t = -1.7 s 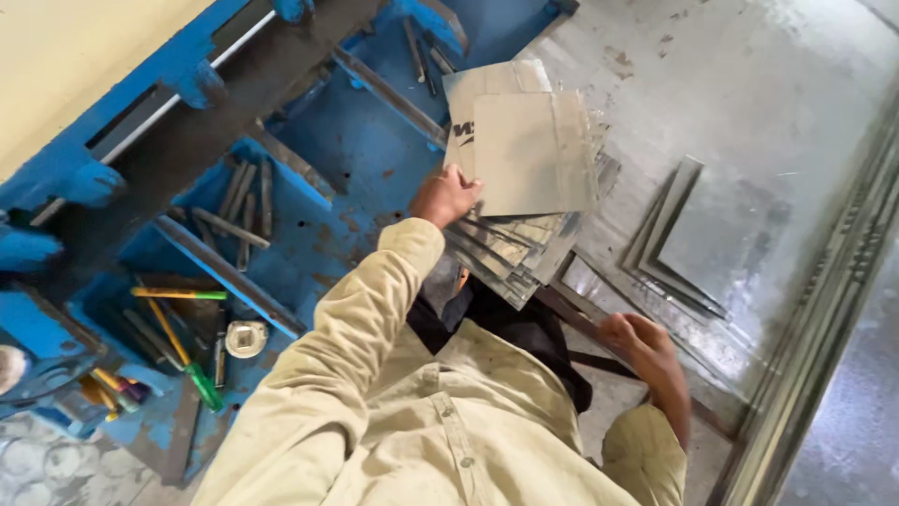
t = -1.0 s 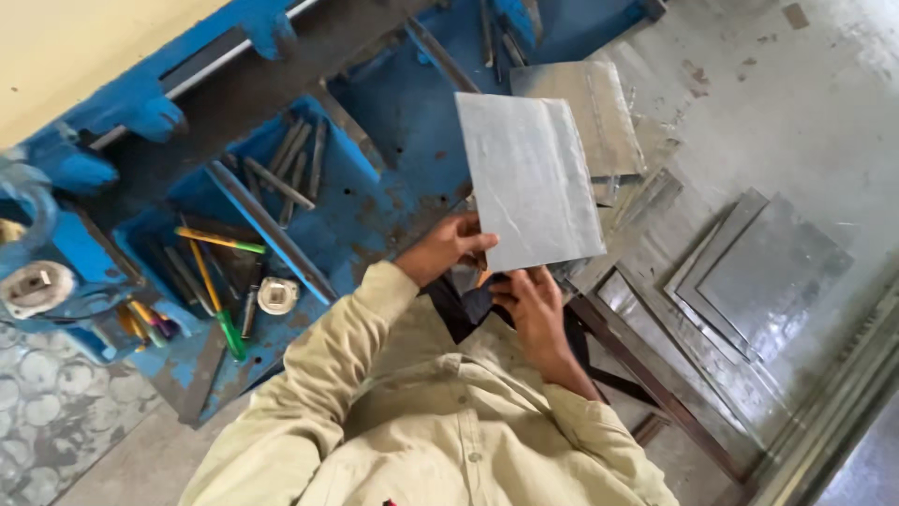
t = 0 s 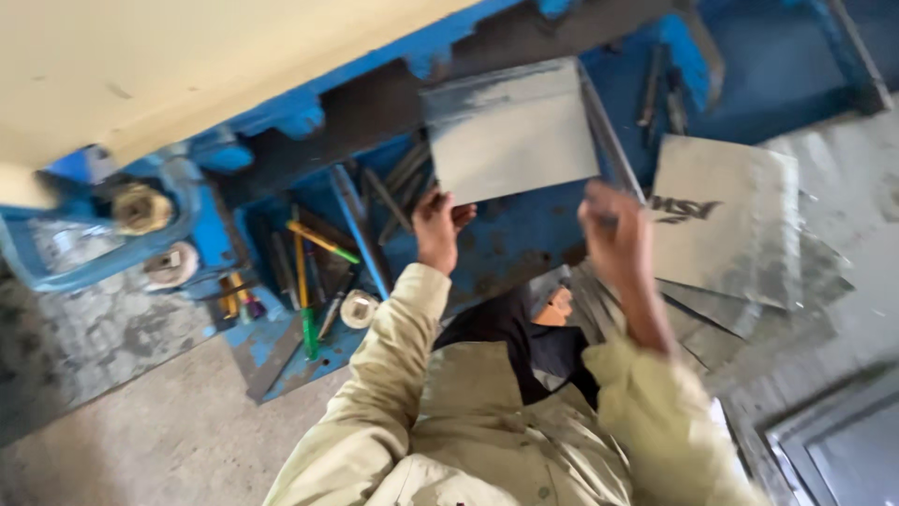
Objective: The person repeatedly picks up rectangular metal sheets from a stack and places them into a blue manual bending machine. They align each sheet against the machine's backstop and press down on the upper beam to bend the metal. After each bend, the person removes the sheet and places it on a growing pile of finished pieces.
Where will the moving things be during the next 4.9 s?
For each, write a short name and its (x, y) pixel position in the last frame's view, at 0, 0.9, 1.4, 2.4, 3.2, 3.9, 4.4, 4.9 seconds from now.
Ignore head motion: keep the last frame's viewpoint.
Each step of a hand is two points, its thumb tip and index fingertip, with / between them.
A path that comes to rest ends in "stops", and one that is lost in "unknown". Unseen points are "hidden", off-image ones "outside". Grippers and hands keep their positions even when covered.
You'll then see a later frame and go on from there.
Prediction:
plain metal sheet: (510, 131) (551, 180) stops
left hand: (448, 195)/(450, 187) outside/(688, 480) (784, 497)/(827, 495) outside outside outside outside outside
right hand: (585, 213)/(592, 195) outside (666, 324)/(670, 325) (712, 303)/(711, 295) (838, 263)/(839, 250) (795, 246)/(799, 234) outside outside

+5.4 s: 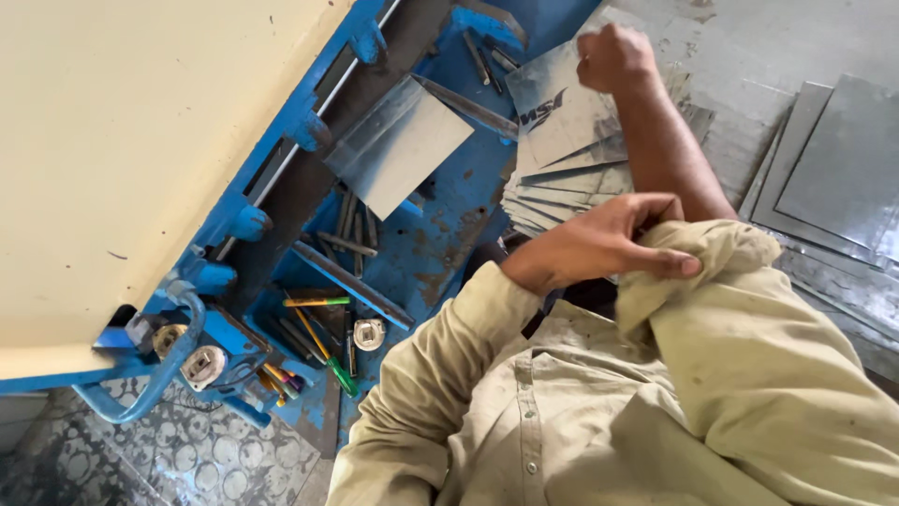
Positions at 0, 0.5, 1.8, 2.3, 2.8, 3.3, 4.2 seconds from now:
left hand: (702, 263)/(684, 244) (663, 378)/(649, 310) (440, 164)/(436, 159) (433, 161)/(421, 146) (395, 125)/(374, 114) (403, 127)/(391, 114) (355, 95)/(364, 94)
right hand: (584, 71)/(581, 64) outside (441, 247)/(441, 241) (428, 239)/(431, 217) (434, 241)/(451, 228) (434, 214)/(430, 212) (430, 282)/(444, 290)

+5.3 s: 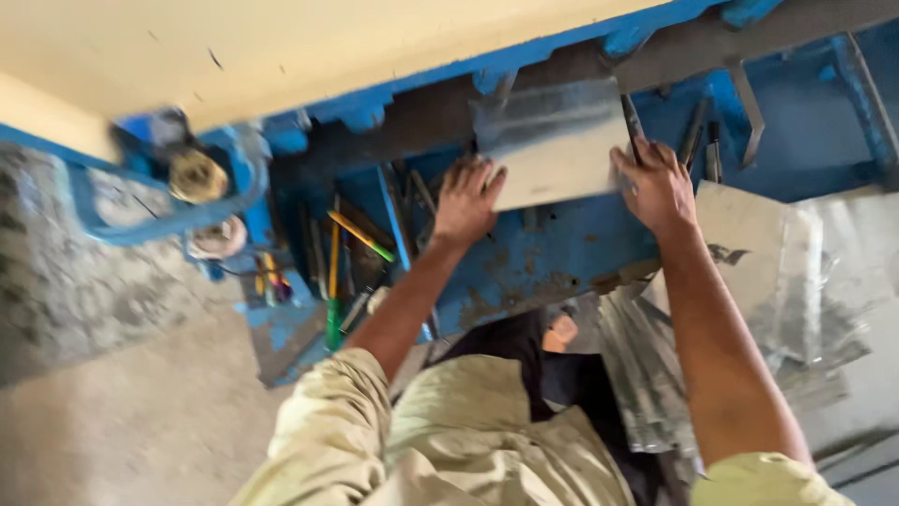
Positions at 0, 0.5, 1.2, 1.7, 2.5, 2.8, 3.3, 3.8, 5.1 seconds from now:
plain metal sheet: (551, 143) (543, 131) (550, 126) (547, 128) (536, 133) (541, 132) (544, 137) (542, 139) (506, 165)
left hand: (491, 200)/(503, 170) (502, 182)/(498, 142) (502, 172)/(498, 135) (500, 172)/(497, 133) (496, 170)/(493, 135) (497, 172)/(495, 136) (499, 171)/(498, 142) (499, 174)/(496, 144) (491, 250)/(492, 228)
right hand: (626, 190)/(613, 151) (599, 156)/(614, 112) (602, 144)/(625, 103) (597, 145)/(622, 104) (594, 146)/(617, 102) (595, 145)/(619, 103) (595, 149)/(618, 115) (593, 150)/(617, 114) (613, 171)/(631, 158)

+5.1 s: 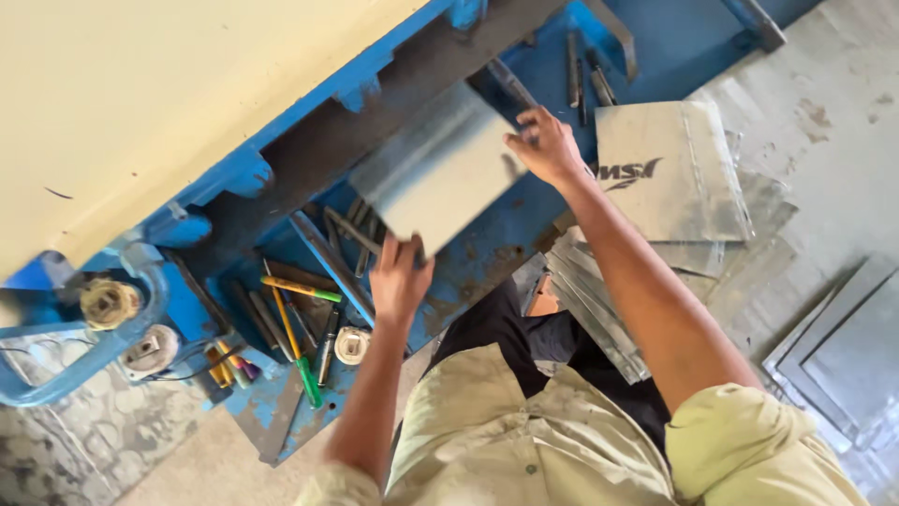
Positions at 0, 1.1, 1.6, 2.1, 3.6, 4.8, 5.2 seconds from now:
plain metal sheet: (441, 169) (895, 333) stops
metal sheet with JSW logo: (669, 171) (669, 171) (683, 182) (669, 279) (453, 121) (450, 125) (444, 127)
left hand: (429, 258)/(419, 240) (664, 333)/(664, 301) (695, 257)/(698, 250) (624, 413)/(624, 381) (394, 166)/(404, 167) (386, 163)/(396, 160) (384, 163)/(394, 160)
right hand: (511, 144)/(524, 125) outside/(836, 502) (784, 466)/(760, 443) (665, 400)/(666, 374) (501, 121)/(490, 90) stops

